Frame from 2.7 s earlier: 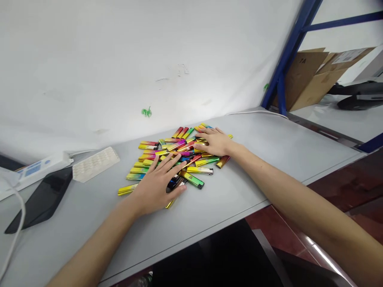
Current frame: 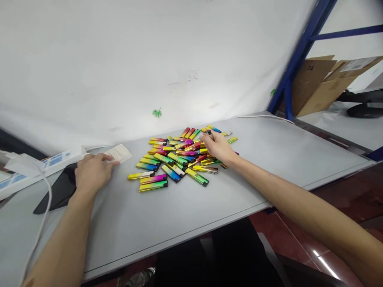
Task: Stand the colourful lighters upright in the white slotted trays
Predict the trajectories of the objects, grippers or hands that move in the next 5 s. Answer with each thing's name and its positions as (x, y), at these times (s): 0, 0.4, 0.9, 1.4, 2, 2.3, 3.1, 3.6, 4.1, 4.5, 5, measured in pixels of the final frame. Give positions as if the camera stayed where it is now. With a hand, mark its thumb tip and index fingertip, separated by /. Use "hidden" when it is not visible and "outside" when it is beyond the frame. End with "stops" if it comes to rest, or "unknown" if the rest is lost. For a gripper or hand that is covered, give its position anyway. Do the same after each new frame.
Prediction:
white slotted tray: (115, 155) (137, 167) (171, 193) (173, 193) (174, 200) stops
gold and silver lighter: hidden (205, 141) (203, 141) (204, 139) (206, 136) (207, 134) (216, 135) (202, 143) (150, 185) (155, 184) (155, 186)
left hand: (118, 158)/(110, 159) (138, 178)/(132, 175) (172, 206)/(171, 202) (175, 205)/(174, 199) (163, 149)/(163, 151) (157, 158)/(153, 161) (167, 165)/(163, 167) (163, 162)/(161, 163) (151, 158)/(154, 158) (153, 156)/(156, 157) (155, 156)/(156, 158)

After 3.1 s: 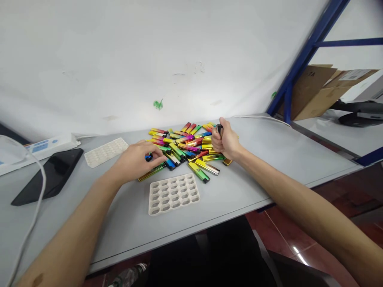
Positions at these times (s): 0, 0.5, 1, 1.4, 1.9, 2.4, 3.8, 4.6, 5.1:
gold and silver lighter: (220, 132) (206, 138) (150, 178) (154, 178) stops
blue and gold lighter: hidden hidden hidden hidden hidden hidden (197, 133) (196, 136) (168, 163)
green and gold lighter: hidden hidden hidden hidden hidden hidden (160, 152) (156, 148) (150, 139)
left hand: (167, 158)/(162, 161) (163, 155)/(161, 156) (150, 150)/(153, 151) (153, 148)/(155, 150) (154, 148)/(155, 151) (154, 150)/(155, 151) (161, 155)/(157, 153) (156, 150)/(152, 147) (149, 144)/(149, 136)
right hand: (218, 117)/(221, 135) (202, 128)/(200, 138) (142, 177)/(145, 165) (147, 184)/(149, 171) (170, 163)/(179, 160) (173, 162)/(178, 162) (195, 117)/(195, 134) (195, 125)/(196, 140) (164, 161)/(169, 159)

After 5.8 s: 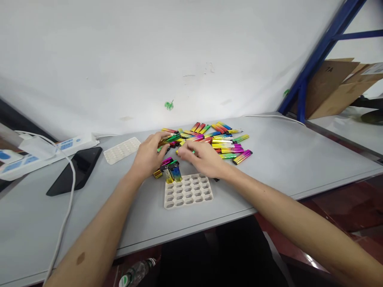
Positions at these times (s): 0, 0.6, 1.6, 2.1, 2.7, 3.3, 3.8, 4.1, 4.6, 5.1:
green and gold lighter: (170, 140) (200, 133) (206, 134) (199, 134) (186, 167) (185, 170) stops
gold and silver lighter: hidden hidden hidden (145, 165) (148, 165) (150, 149) (172, 144) (185, 138) (208, 136) (204, 138)
left hand: (168, 145)/(170, 135) (179, 152)/(174, 145) (177, 159)/(168, 158) (157, 152)/(155, 152) (152, 167)/(151, 165) (154, 155)/(150, 150) (177, 148)/(172, 144) (176, 149)/(173, 144) (173, 159)/(167, 159) (172, 158)/(168, 159)
right hand: (177, 152)/(182, 159) (198, 129)/(204, 132) (205, 121)/(209, 140) (199, 122)/(194, 134) (183, 167)/(186, 158) (181, 176)/(186, 163) (182, 146)/(184, 140) (186, 136)/(188, 137) (209, 114)/(200, 135) (200, 128)/(209, 143)

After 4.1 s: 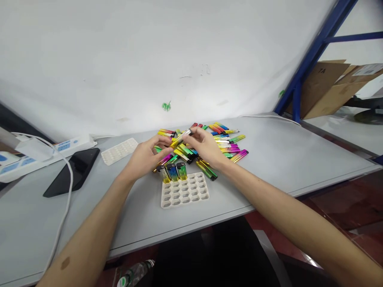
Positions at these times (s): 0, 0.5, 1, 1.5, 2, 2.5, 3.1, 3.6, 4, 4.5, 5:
gold and silver lighter: (181, 138) (204, 136) (200, 138) (201, 139) (190, 140) (190, 164) (192, 166) stops
green and gold lighter: hidden hidden hidden hidden (158, 155) (162, 148) (166, 148) (167, 148) (168, 148) (171, 146) (208, 135)
left hand: (173, 149)/(170, 144) (171, 160)/(165, 159) (169, 158)/(165, 159) (173, 162)/(169, 164) (172, 159)/(166, 158) (166, 151)/(159, 148) (171, 153)/(162, 151) (173, 153)/(164, 151) (174, 153)/(165, 151) (174, 147)/(170, 147) (169, 147)/(170, 143)
right hand: (182, 136)/(185, 137) (205, 115)/(196, 136) (197, 128)/(205, 144) (197, 127)/(204, 143) (187, 137)/(188, 142) (187, 172)/(196, 159) (188, 176)/(199, 158) (188, 182)/(198, 161) (188, 185)/(197, 168) (186, 140)/(189, 145) (202, 125)/(206, 129)

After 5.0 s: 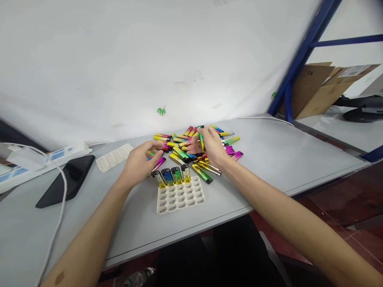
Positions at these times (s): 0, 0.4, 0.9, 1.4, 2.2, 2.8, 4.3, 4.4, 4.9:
green and gold lighter: (202, 140) (199, 140) (198, 141) (198, 141) (193, 168) (194, 172) stops
magenta and gold lighter: (157, 165) (157, 165) (159, 162) (158, 160) (159, 162) (161, 155) (201, 140) stops
left hand: (164, 152)/(165, 148) (164, 157)/(163, 156) (165, 157)/(163, 158) (165, 161)/(163, 158) (162, 162)/(166, 158) (166, 157)/(166, 150) (146, 166)/(150, 161) (148, 166)/(151, 162) (152, 167)/(154, 164)
right hand: (196, 129)/(200, 133) (196, 127)/(198, 144) (195, 129)/(198, 145) (196, 130)/(195, 144) (188, 169)/(193, 162) (191, 162)/(191, 163) (197, 125)/(197, 140) (199, 129)/(199, 144) (198, 135)/(197, 143)

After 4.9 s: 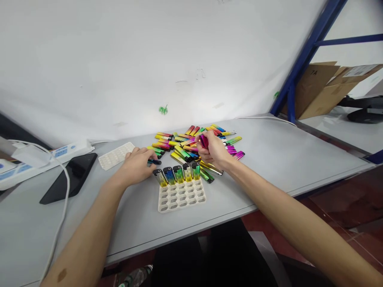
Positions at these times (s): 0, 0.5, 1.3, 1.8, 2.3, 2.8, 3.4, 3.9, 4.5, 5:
magenta and gold lighter: (203, 142) (202, 142) (161, 177) (160, 187) (160, 186) stops
blue and gold lighter: (153, 161) (153, 161) (153, 160) (154, 161) (154, 161) (153, 156) (174, 132) (198, 134) (203, 137) (202, 138)
left hand: (154, 166)/(156, 162) (156, 165)/(157, 162) (156, 165)/(157, 164) (157, 164)/(156, 164) (153, 170)/(156, 164) (158, 160)/(160, 160) (161, 145)/(162, 141) (163, 161)/(182, 150) (173, 160)/(175, 156) (173, 159)/(174, 156)
right hand: (199, 134)/(199, 142) (199, 134)/(198, 143) (160, 182)/(157, 174) (164, 188)/(160, 191) (163, 186)/(155, 188) (152, 164)/(155, 170) (174, 127)/(178, 128) (192, 128)/(198, 134) (201, 128)/(202, 140) (200, 131)/(200, 140)

